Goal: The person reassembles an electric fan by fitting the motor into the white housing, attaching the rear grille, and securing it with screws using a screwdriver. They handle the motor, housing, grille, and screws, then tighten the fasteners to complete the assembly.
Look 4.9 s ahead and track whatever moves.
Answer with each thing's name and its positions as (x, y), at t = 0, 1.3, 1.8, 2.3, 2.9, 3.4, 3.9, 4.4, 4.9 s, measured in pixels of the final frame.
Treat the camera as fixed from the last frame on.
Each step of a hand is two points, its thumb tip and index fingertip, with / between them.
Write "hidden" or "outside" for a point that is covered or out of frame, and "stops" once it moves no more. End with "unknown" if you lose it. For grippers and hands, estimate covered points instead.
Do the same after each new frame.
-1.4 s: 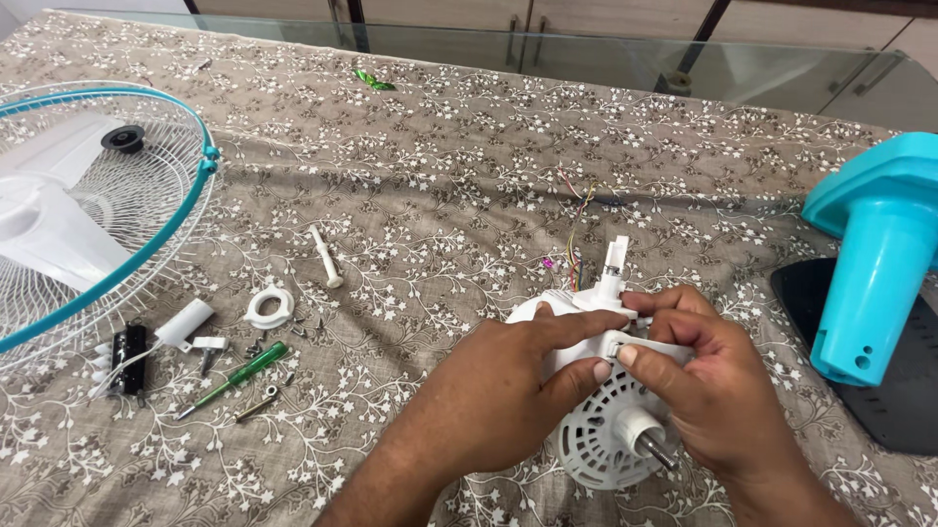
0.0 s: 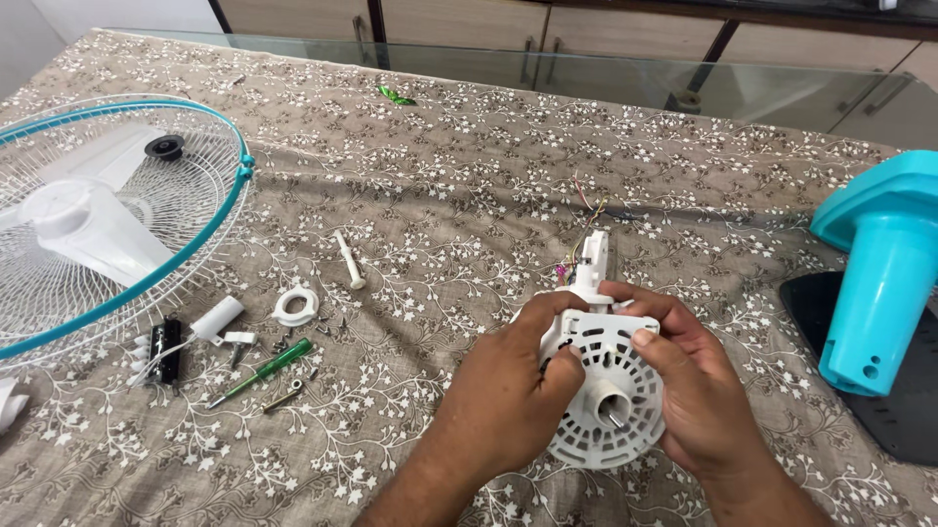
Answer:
white fan motor housing with vented cover and wires: (598, 369) (585, 358) (585, 360) (573, 378) (573, 319) (577, 325) (570, 323) (572, 312) (571, 315)
left hand: (565, 357)/(570, 304) (561, 314)/(556, 314) (562, 318)/(555, 312) (580, 396)/(521, 324) (566, 365)/(534, 269) (562, 383)/(539, 290) (572, 377)/(552, 293) (585, 370)/(572, 302) (578, 376)/(559, 304)
right hand: (638, 341)/(624, 315) (616, 322)/(620, 288) (617, 325)/(620, 294) (648, 393)/(606, 347) (626, 371)/(619, 296) (605, 385)/(629, 308) (608, 376)/(619, 308) (613, 370)/(620, 321) (609, 373)/(624, 316)

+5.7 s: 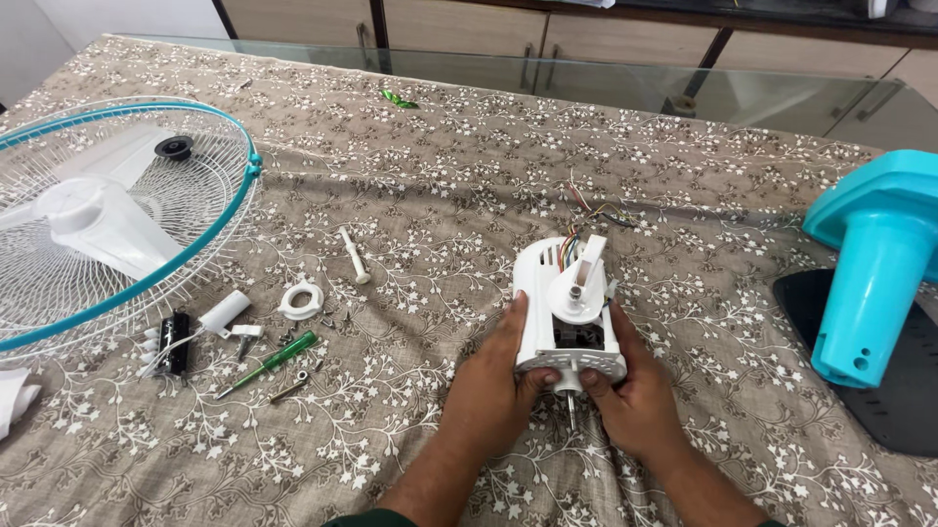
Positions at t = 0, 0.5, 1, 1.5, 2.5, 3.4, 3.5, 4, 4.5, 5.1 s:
left hand: (558, 369)/(517, 294) (555, 365)/(516, 294) (512, 306)/(521, 283) (583, 283)/(596, 207) (589, 325)/(575, 251) (573, 287)/(595, 231) (573, 288)/(594, 235) (591, 289)/(609, 234) (589, 291)/(606, 236) (587, 287)/(601, 238)
right hand: (582, 370)/(614, 304) (582, 365)/(613, 305) (587, 366)/(613, 304) (593, 360)/(615, 304) (586, 364)/(614, 302) (569, 352)/(616, 290) (569, 353)/(605, 298) (575, 354)/(620, 302) stops

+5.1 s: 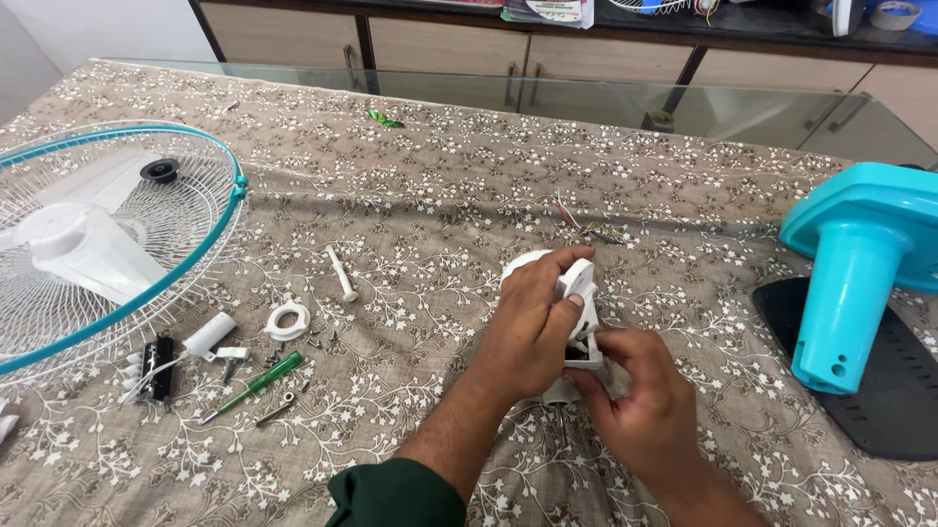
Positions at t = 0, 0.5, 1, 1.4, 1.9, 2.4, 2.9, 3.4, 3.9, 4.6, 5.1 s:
left hand: (570, 304)/(583, 255) (574, 303)/(584, 257) (578, 304)/(587, 258) (579, 291)/(601, 259) (578, 289)/(595, 257) (593, 290)/(594, 260) (580, 285)/(580, 253) (592, 284)/(582, 250) (598, 299)/(573, 255) (532, 360)/(496, 309) (554, 390)/(536, 321)
right hand: (567, 370)/(597, 337) (568, 380)/(595, 335) (576, 374)/(595, 349) (576, 381)/(585, 362) (577, 380)/(580, 352) (584, 391)/(594, 350) (575, 381)/(602, 334) (585, 385)/(586, 355) (597, 388)/(622, 343) (587, 399)/(618, 351) (592, 405)/(621, 337)

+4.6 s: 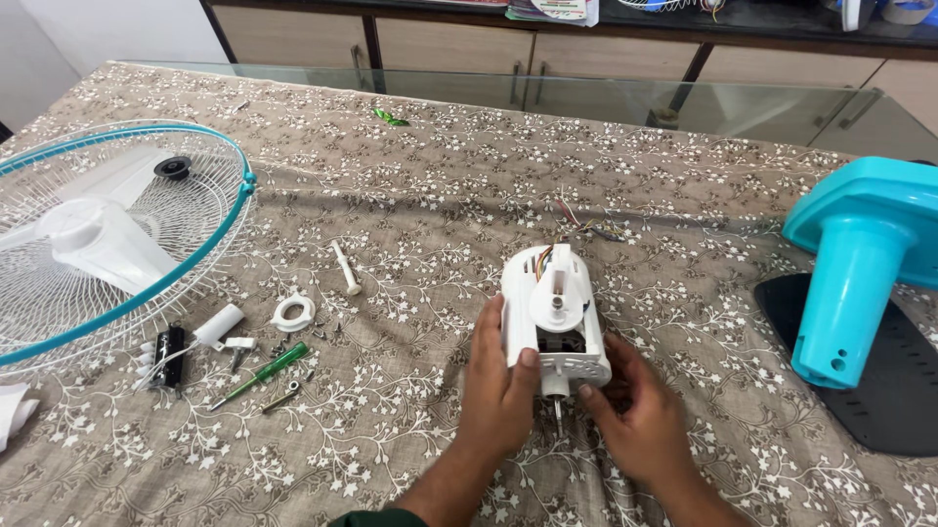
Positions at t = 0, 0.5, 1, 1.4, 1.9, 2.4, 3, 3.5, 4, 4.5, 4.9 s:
white fan motor housing with vented cover and wires: (551, 319) (560, 313) (557, 281) (539, 241) (544, 288) (539, 288) (543, 298) (539, 331) (537, 343) (533, 359) (533, 359)
left hand: (529, 346)/(495, 298) (550, 376)/(533, 309) (564, 355)/(532, 293) (559, 345)/(525, 287) (557, 363)/(522, 291) (545, 381)/(504, 284) (523, 384)/(502, 287) (524, 389)/(502, 295) (513, 405)/(501, 323) (477, 346)/(469, 326) (306, 257)/(398, 233)
right hand: (584, 386)/(615, 340) (588, 392)/(618, 326) (606, 351)/(611, 294) (602, 345)/(606, 286) (592, 359)/(605, 297) (585, 376)/(606, 302) (586, 390)/(608, 306) (584, 391)/(613, 307) (584, 389)/(614, 303) (608, 357)/(600, 323) (763, 255)/(647, 250)

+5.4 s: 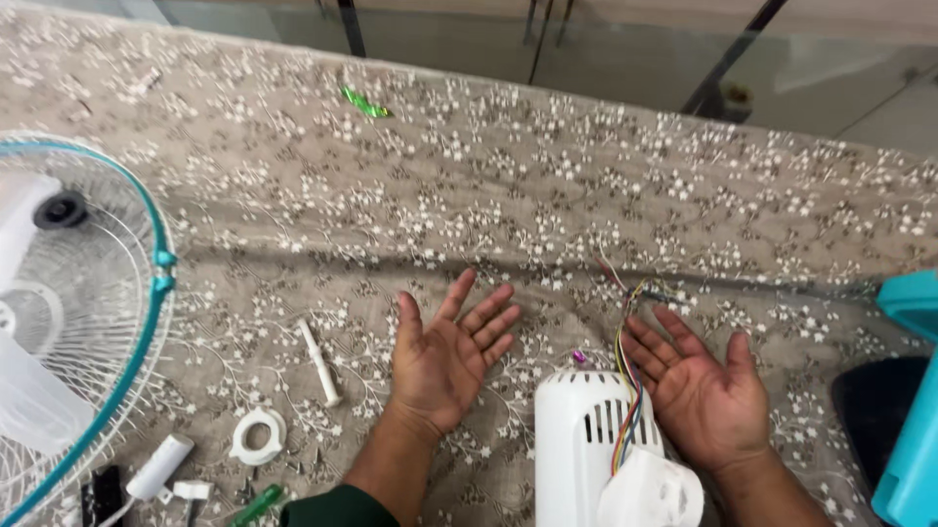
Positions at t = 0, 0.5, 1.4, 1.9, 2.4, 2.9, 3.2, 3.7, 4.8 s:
white fan motor housing with vented cover and wires: (601, 461) (601, 461) (587, 355) (587, 356) (614, 355) (623, 351) (585, 341) (547, 337) (555, 344)
left hand: (393, 291)/(471, 270) (405, 292)/(474, 269) (540, 346)/(534, 329) (552, 359)/(545, 340) (577, 372)/(556, 344) (598, 355)/(596, 354) (560, 341)/(540, 332) (494, 316)/(491, 325) (497, 327)/(487, 335)
right hand: (747, 327)/(654, 313) (725, 330)/(651, 314) (640, 355)/(636, 343) (621, 372)/(615, 360) (682, 388)/(664, 367) (700, 383)/(672, 363) (616, 409)/(621, 387) (647, 378)/(633, 415) (738, 341)/(729, 343)

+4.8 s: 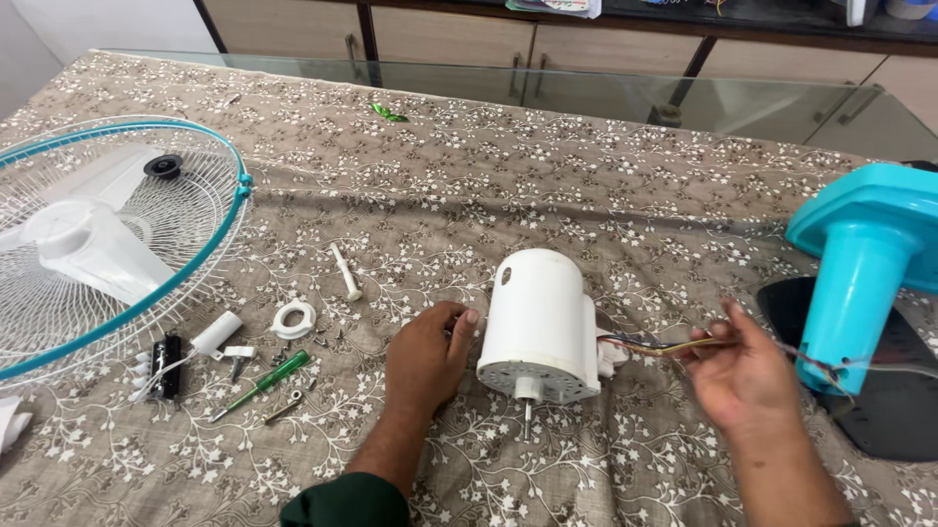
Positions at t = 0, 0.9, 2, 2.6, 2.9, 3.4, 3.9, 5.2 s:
white fan motor housing with vented cover and wires: (539, 325) (539, 325) (523, 321) (525, 321) (521, 321) (533, 314) (526, 306) (524, 310)
left hand: (474, 311)/(465, 317) (461, 318)/(460, 299) (558, 387)/(530, 332) (513, 403)/(465, 383) (542, 401)/(545, 410) (524, 363)/(542, 398) (526, 361)/(543, 385) (266, 433)/(253, 415)
right hand: (739, 310)/(728, 312) (810, 348)/(796, 339) (626, 349)/(649, 302) (621, 348)/(625, 336) (618, 347)/(623, 332) (606, 361)/(620, 308) (607, 358)/(644, 307) (374, 422)/(374, 364)

